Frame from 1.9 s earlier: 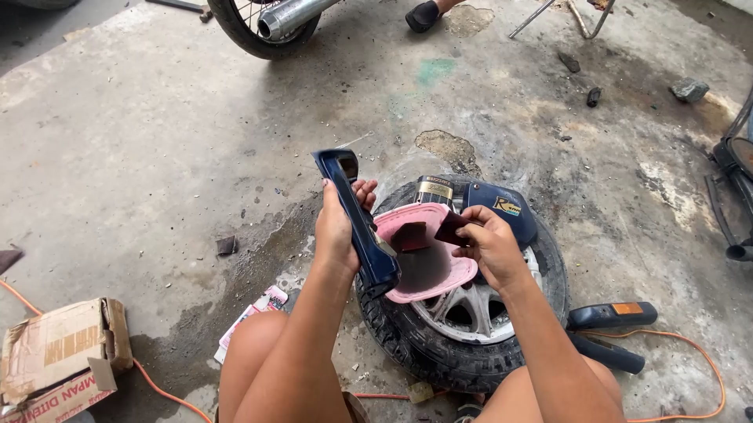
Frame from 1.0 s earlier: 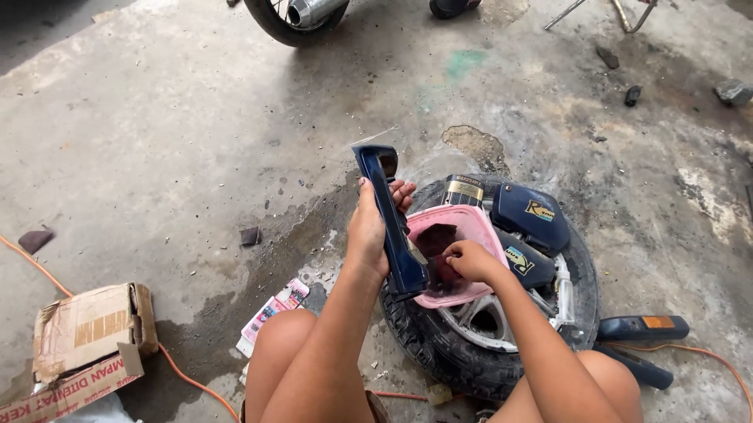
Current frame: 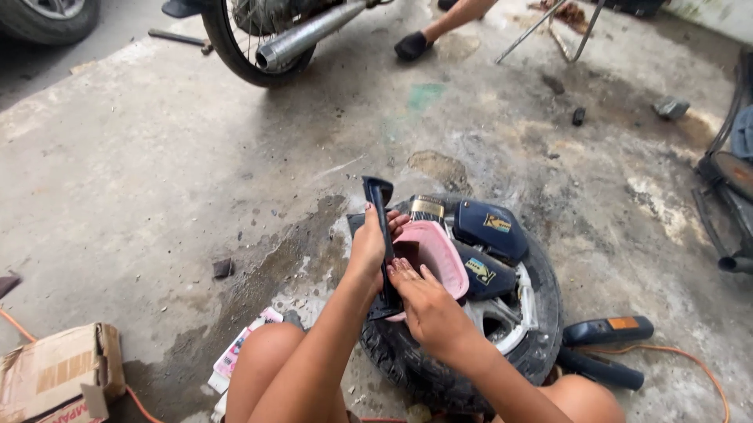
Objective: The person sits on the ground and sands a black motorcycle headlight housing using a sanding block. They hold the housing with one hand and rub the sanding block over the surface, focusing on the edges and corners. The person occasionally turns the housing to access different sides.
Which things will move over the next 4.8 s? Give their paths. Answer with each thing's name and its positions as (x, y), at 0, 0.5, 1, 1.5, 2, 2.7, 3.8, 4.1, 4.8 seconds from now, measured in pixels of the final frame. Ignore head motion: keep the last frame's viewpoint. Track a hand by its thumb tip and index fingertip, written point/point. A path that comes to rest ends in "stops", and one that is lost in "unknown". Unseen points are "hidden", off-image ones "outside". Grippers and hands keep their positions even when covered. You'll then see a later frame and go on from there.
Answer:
glossy dark blue headlight housing: (384, 244) (380, 246) (382, 245) (387, 235) (397, 241) (404, 250) (398, 266) (395, 263) (395, 254)
reddish-brown sandpaper piece: hidden hidden hidden (461, 251) (434, 284) (413, 270) hidden hidden hidden
left hand: (364, 207)/(398, 215) (360, 206)/(396, 216) (364, 202)/(398, 214) (352, 193)/(398, 198) (364, 198)/(408, 205) (382, 207)/(418, 217) (381, 225)/(419, 240) (381, 224)/(410, 235) (381, 215)/(412, 223)
right hand: (409, 304)/(392, 273) (403, 304)/(385, 280) (399, 298)/(381, 282) (484, 241)/(469, 227) (429, 266)/(422, 258) (401, 255)/(403, 256) (398, 274)/(395, 243) (391, 291)/(392, 253) (403, 284)/(391, 259)

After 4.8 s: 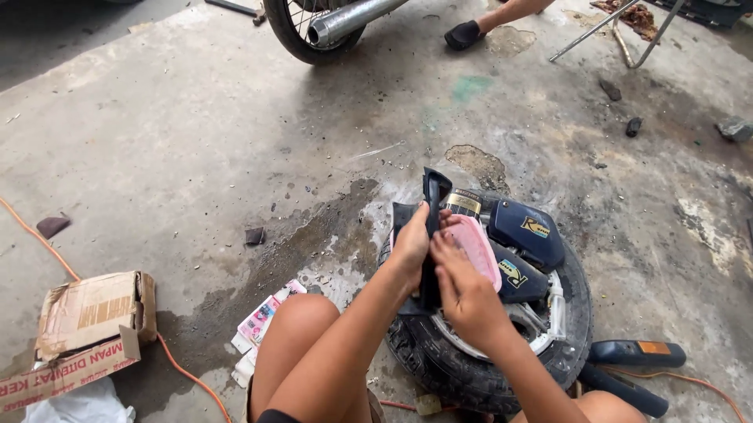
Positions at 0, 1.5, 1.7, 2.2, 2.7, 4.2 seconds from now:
glossy dark blue headlight housing: (429, 241) (434, 243) (457, 254) (460, 224) (443, 249) (441, 259)
reddish-brown sandpaper piece: hidden (428, 281) (431, 266) (436, 229) (456, 239) (464, 240)
left hand: (422, 200)/(451, 213) (428, 207)/(460, 228) (454, 208)/(464, 225) (450, 228)/(449, 248) (445, 283)/(431, 286) (438, 287)/(415, 299)
right hand: (438, 271)/(428, 245) (420, 319)/(419, 280) (461, 271)/(461, 241) (436, 270)/(435, 243) (462, 245)/(452, 239) (465, 245)/(457, 249)

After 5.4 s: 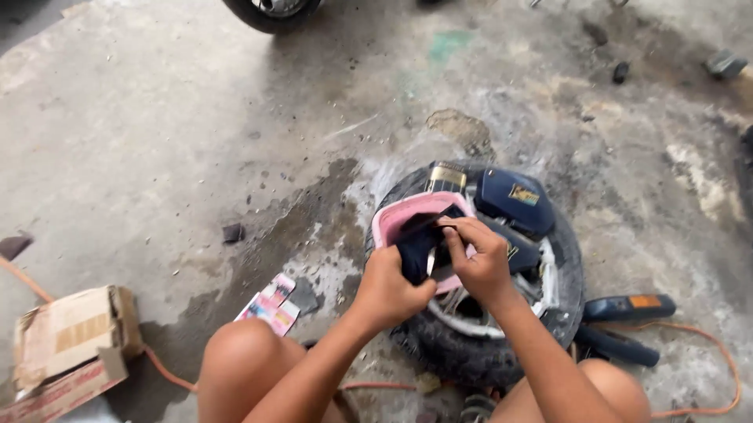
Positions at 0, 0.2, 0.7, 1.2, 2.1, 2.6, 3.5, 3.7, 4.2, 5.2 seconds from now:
glossy dark blue headlight housing: (426, 241) (418, 239) (404, 225) (389, 229) (410, 235) (415, 238) (420, 226) stops
reddish-brown sandpaper piece: (440, 221) (462, 218) (504, 213) (480, 215) (428, 218) (435, 216) (419, 228) (441, 211) (473, 219) (464, 216)
left hand: (426, 273)/(408, 283) (428, 268)/(412, 274) (370, 271)/(353, 265) (358, 278)/(346, 272) (406, 268)/(394, 276) (417, 269)/(400, 283) (428, 268)/(421, 261) (430, 266)/(409, 277) (417, 262)/(405, 273) (421, 261)/(402, 270)
right hand: (447, 228)/(439, 230) (431, 231)/(430, 240) (510, 211)/(504, 216) (452, 257)/(451, 247) (435, 231)/(421, 224) (441, 230)/(429, 220) (422, 255)/(413, 241) (440, 225)/(435, 220) (492, 209)/(491, 200) (475, 214)/(477, 211)

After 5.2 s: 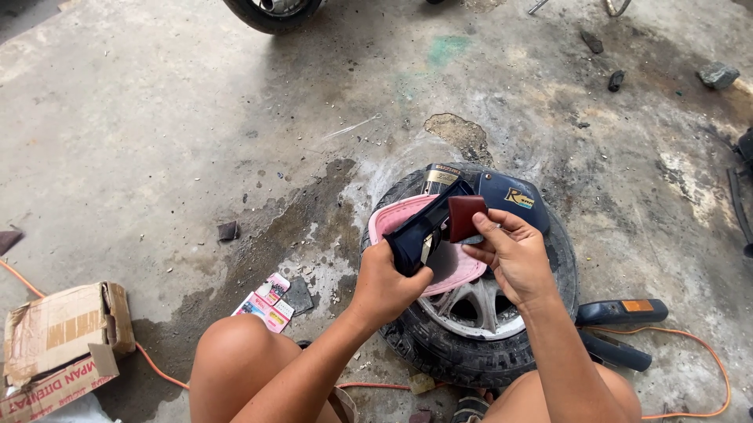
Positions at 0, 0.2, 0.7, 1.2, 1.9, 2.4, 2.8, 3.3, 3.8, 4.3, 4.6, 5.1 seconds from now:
glossy dark blue headlight housing: (424, 228) (424, 226) (423, 227) (428, 235) (430, 239) (428, 238) (428, 244) (431, 249) (430, 251) (429, 251) (441, 261) (434, 258)
reddish-brown sandpaper piece: (466, 217) (466, 219) (463, 221) (452, 216) (433, 230) (434, 239) (451, 222) (453, 226) (447, 231) (447, 233) (461, 236) (454, 233)
left hand: (423, 264)/(405, 272) (423, 267)/(406, 277) (421, 263)/(406, 276) (429, 266)/(408, 277) (432, 275)/(419, 278) (428, 273)/(419, 270) (431, 276)/(416, 277) (435, 286)/(424, 273) (432, 290)/(422, 280) (429, 292)/(425, 277) (439, 305)/(437, 277) (433, 301)/(433, 276)
right hand: (477, 216)/(479, 213) (476, 217)/(479, 210) (469, 224)/(478, 202) (454, 229)/(442, 220) (448, 246)/(424, 240) (448, 247)/(427, 236) (465, 234)/(447, 229) (465, 238)/(449, 236) (458, 243)/(443, 239) (458, 250)/(446, 233) (471, 249)/(460, 237) (464, 248)/(455, 232)

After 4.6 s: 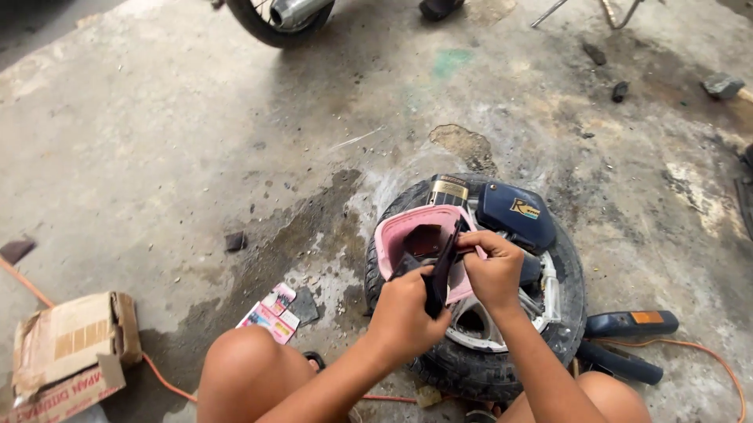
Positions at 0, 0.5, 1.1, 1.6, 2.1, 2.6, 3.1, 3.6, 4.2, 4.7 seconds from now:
glossy dark blue headlight housing: (442, 268) (436, 265) (431, 257) (430, 257) (427, 255) (425, 256) (434, 259) stops
reddish-brown sandpaper piece: (462, 243) (456, 240) (448, 237) (449, 236) (467, 224) (481, 225) (452, 246) (439, 247) (446, 237) (450, 236)
left hand: (442, 312)/(440, 283) (435, 308)/(435, 283) (430, 303)/(431, 278) (432, 301)/(432, 282) (428, 293)/(415, 296) (415, 294)/(409, 290) (431, 296)/(426, 295) (433, 294)/(430, 276) (434, 299)/(433, 269) (435, 303)/(429, 290)
right hand: (473, 255)/(461, 244) (466, 255)/(456, 240) (458, 257)/(447, 240) (460, 254)/(450, 235) (479, 240)/(461, 234) (493, 243)/(466, 236) (462, 246)/(447, 247) (446, 251)/(434, 253) (455, 241)/(443, 245) (454, 247)/(450, 241)

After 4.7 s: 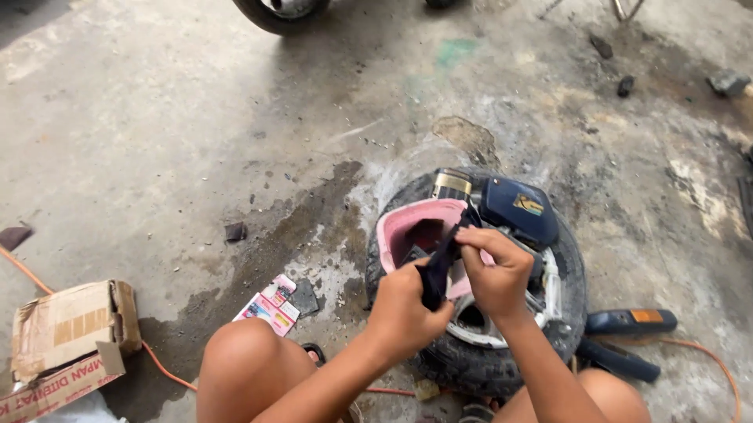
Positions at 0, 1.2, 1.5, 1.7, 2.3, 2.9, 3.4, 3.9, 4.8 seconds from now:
reddish-brown sandpaper piece: (461, 234) (440, 251) (444, 241) (440, 255) (451, 238) (461, 237) (453, 235) (439, 245) (455, 238)
left hand: (443, 301)/(438, 288) (440, 296)/(435, 285) (445, 297)/(433, 289) (451, 280)/(444, 278) (447, 294)/(439, 287) (451, 304)/(452, 280) (453, 297)/(446, 287) (438, 289)/(434, 279) (449, 295)/(431, 297)
right hand: (465, 246)/(460, 239) (445, 269)/(440, 260) (450, 258)/(445, 248) (447, 268)/(436, 266) (460, 255)/(453, 247) (471, 249)/(464, 242) (468, 244)/(461, 238) (447, 265)/(441, 250) (462, 253)/(451, 246)

